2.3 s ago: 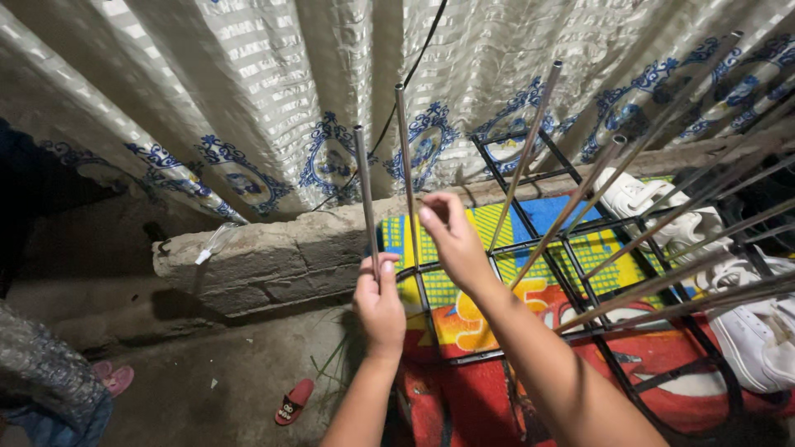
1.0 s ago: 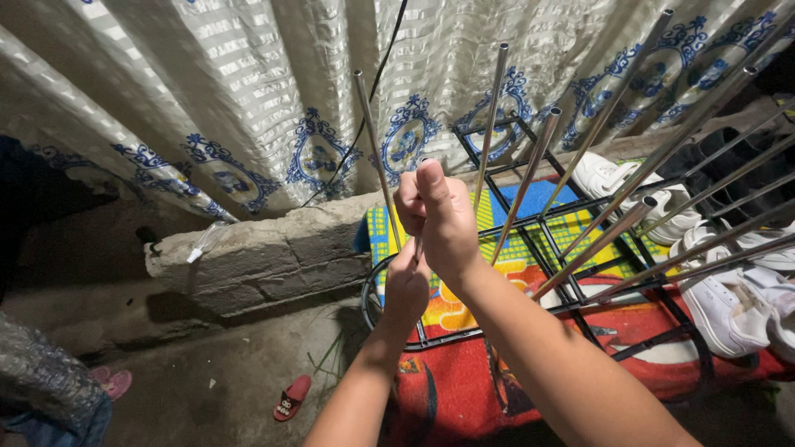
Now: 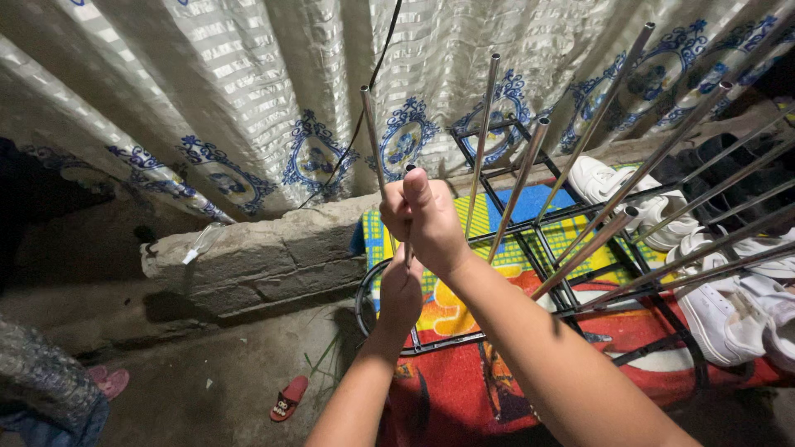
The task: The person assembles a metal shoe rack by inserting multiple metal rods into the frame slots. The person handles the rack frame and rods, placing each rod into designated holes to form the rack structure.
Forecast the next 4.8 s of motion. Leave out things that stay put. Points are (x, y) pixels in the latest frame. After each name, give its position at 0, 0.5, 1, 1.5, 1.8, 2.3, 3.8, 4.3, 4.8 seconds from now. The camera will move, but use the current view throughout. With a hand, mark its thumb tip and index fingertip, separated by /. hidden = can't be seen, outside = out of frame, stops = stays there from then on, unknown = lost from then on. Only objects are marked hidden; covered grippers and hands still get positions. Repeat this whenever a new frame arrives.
silver metal rod: (409, 246) (417, 236) (410, 235) (410, 234) (403, 226) (377, 250) (345, 199) (362, 208) (358, 223)
black rack frame with upright metal rods: (544, 267) (544, 267) (544, 267) (544, 267) (544, 267) (549, 277) (540, 273) (515, 273) (556, 274)
black arched rack side frame: (569, 255) (569, 255) (569, 255) (569, 255) (569, 255) (569, 255) (639, 311) (605, 301) (608, 303)
left hand: (420, 254)/(424, 233) (422, 246)/(430, 240) (417, 249)/(425, 242) (418, 252)/(421, 255) (412, 258)/(418, 264) (401, 313)/(367, 295) (351, 292)/(345, 292) unknown
right hand: (421, 177)/(415, 221) (419, 165)/(409, 176) (420, 144)/(420, 192) (420, 146)/(430, 187) (428, 180)/(422, 146) (627, 373)/(632, 370) outside outside outside

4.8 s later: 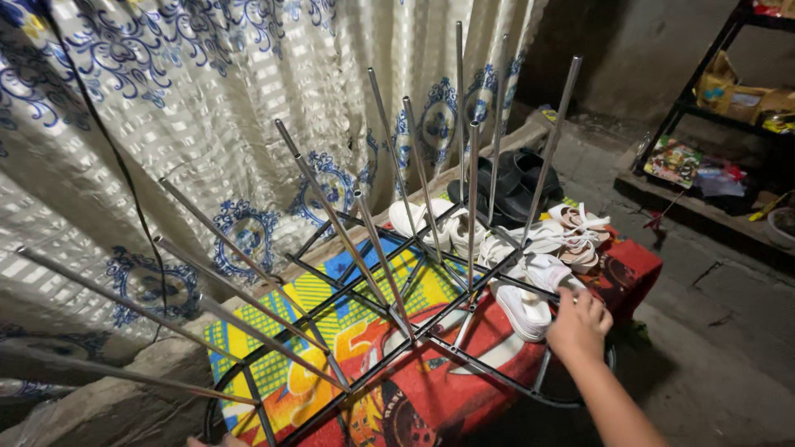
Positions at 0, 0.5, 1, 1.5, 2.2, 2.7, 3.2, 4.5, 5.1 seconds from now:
silver metal rod: (124, 374) (151, 378) (178, 377) (204, 362) hidden hidden hidden hidden hidden
black rack frame with upright metal rods: (370, 320) (381, 310) (387, 305) (400, 315) (415, 327) (416, 315) (440, 318) (520, 357) (520, 357)
black arched rack side frame: (445, 317) (441, 315) (470, 325) (501, 330) (592, 359) (638, 369) (642, 283) (617, 102) outside
left hand: (298, 437)/(289, 422) (446, 333)/(443, 314) (447, 310)/(449, 302) (468, 303)/(466, 303) (471, 308)/(469, 305) (468, 310)/(467, 308) (506, 309)/(486, 296) (597, 120)/(593, 128) (628, 61)/(613, 9)
right hand: (561, 318)/(564, 289) (465, 312)/(474, 313) (496, 308)/(494, 311) (535, 311)/(525, 324) (644, 336)/(639, 357) (719, 313)/(728, 337) (672, 230)/(674, 252) outside (705, 52)/outside

